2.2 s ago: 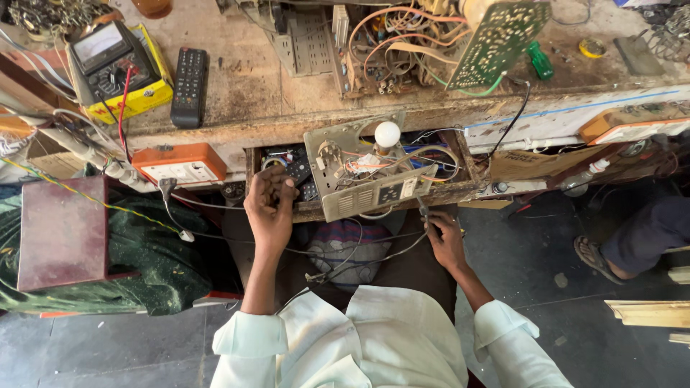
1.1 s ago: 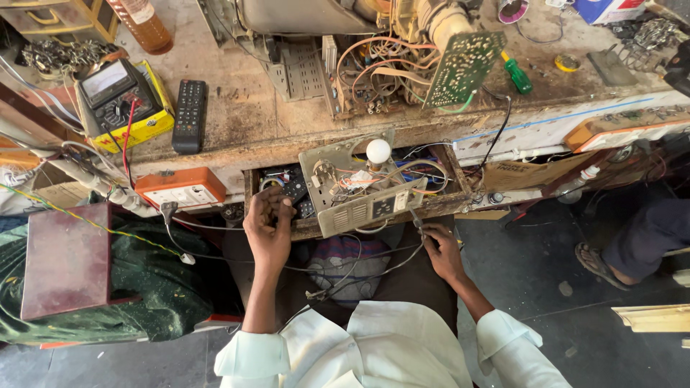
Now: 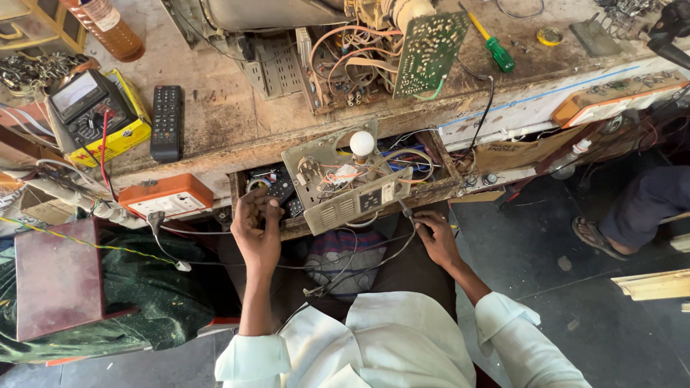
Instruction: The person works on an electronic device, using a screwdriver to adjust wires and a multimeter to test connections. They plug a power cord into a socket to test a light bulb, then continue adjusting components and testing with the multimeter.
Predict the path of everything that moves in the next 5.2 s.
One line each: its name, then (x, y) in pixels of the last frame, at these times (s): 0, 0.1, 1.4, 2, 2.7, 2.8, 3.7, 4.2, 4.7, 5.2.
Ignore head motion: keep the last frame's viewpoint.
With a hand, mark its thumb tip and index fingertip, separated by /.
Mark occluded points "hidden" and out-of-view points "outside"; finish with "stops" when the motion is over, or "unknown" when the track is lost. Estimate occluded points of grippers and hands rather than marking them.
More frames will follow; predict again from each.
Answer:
AV cable with yellow and red plugs: (322, 289) (322, 289) (322, 289) (322, 289) (322, 289) (322, 289) (322, 289) (322, 289) (322, 289) (299, 304)
left hand: (273, 201)/(266, 190) (273, 201)/(265, 191) (274, 203)/(269, 195) (275, 204)/(272, 196) (276, 203)/(274, 197) (278, 204)/(277, 200) (289, 208)/(283, 203) (278, 210)/(273, 203) (232, 264)/(234, 269) (278, 310)/(274, 302)
right hand: (416, 223)/(413, 217) (416, 224)/(413, 217) (415, 224)/(412, 219) (416, 224)/(413, 219) (442, 217)/(435, 213) (444, 208)/(438, 202) (403, 183)/(403, 155) (417, 179)/(418, 153) unknown

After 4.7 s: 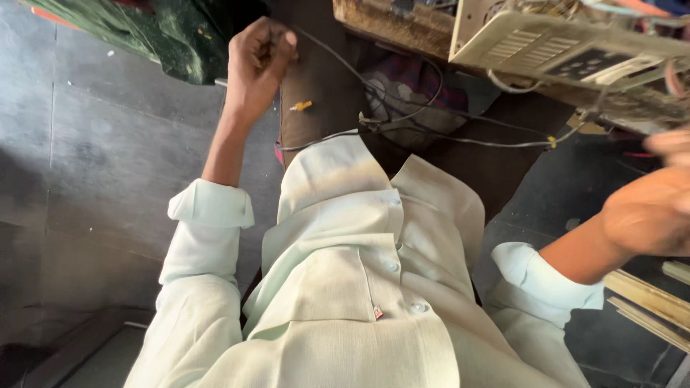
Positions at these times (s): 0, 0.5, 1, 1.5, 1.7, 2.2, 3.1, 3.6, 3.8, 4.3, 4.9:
AV cable with yellow and red plugs: (372, 122) (340, 131) (502, 184) (528, 212) (515, 210) (509, 148) (544, 123) stops
left hand: (294, 36)/(292, 43) (324, 132)/(323, 120) (278, 103)/(279, 110) (323, 119)/(323, 117) (424, 189)/(424, 174) (446, 161)/(454, 159) (497, 92)/(538, 66) (489, 86)/(525, 64) (486, 86)/(523, 61) (492, 86)/(532, 63) (498, 92)/(541, 69)

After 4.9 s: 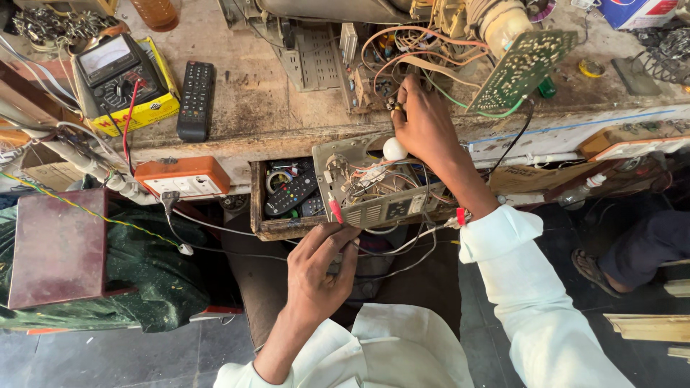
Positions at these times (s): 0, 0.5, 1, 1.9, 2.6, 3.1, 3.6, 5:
AV cable with yellow and red plugs: (418, 235) (413, 230) (421, 223) (416, 220) (420, 216) stops
left hand: (351, 243)/(357, 226) (368, 231)/(370, 209) (395, 218)/(397, 190) (351, 244)/(351, 228) (349, 248)/(350, 233) (351, 254)/(353, 239) stops
right hand: (396, 113)/(406, 97) (388, 129)/(402, 131) (390, 159)/(393, 150) (387, 123)/(399, 123) (385, 121)/(395, 120) stops

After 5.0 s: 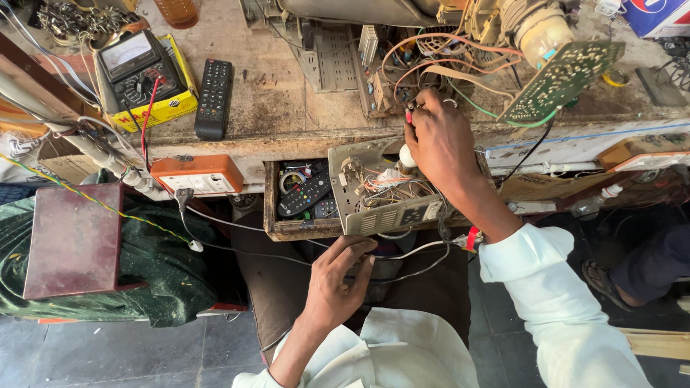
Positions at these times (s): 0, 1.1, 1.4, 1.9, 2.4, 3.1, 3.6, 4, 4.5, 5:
AV cable with yellow and red plugs: (443, 228) (445, 232) (444, 228) (444, 228) (444, 228) (444, 237) (459, 304) (369, 317) (320, 302) (330, 302)
left hand: (370, 259)/(373, 245) (371, 261)/(374, 247) (370, 260)/(373, 246) (372, 259)/(376, 245) (370, 258)/(373, 244) (369, 260)/(372, 246) (399, 303)/(405, 279) (416, 360)/(424, 331) (297, 281)/(308, 292) (324, 267)/(307, 286)
right hand: (407, 125)/(419, 123) (410, 133)/(419, 137) (425, 123)/(431, 116) (424, 121)/(420, 106) (418, 126)/(418, 102) (434, 138)/(436, 99) (499, 283)/(488, 233) (382, 339)/(360, 289) (382, 335)/(362, 306) (397, 340)/(378, 317)

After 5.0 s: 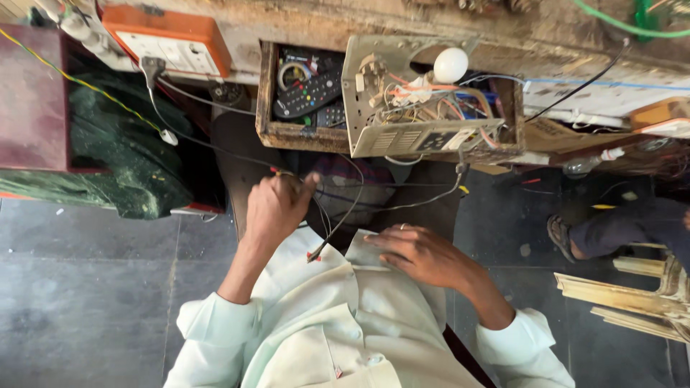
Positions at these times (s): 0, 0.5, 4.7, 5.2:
metal test box with white light bulb: (418, 102) (419, 106) (49, 73) (49, 73)
AV cable with yellow and red plugs: (318, 216) (296, 217) stops
left hand: (318, 179)/(297, 196) (396, 145)/(372, 119) (21, 156)/outside (157, 74)/(176, 99)
right hand: (382, 260)/(367, 236) (401, 241)/(388, 220) (397, 221)/(388, 202) (411, 219)/(400, 196)

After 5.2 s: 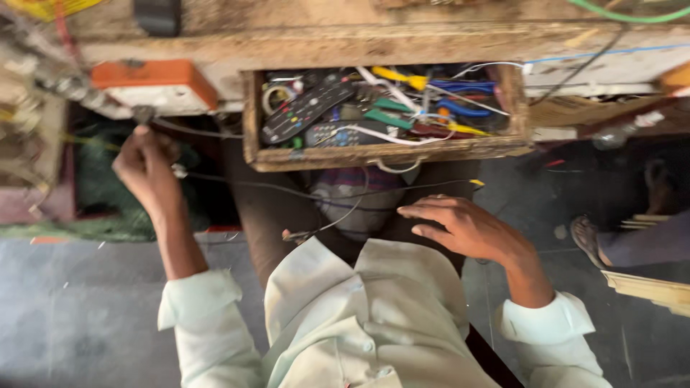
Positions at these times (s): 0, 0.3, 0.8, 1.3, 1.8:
power cord with grey plug: (143, 115) (155, 138) (124, 217) stops
left hand: (139, 125)/(163, 144) (153, 154)/(178, 181) (240, 145)/(233, 154) outside outside
right hand: (416, 233)/(402, 209) (436, 205)/(422, 183) outside outside outside

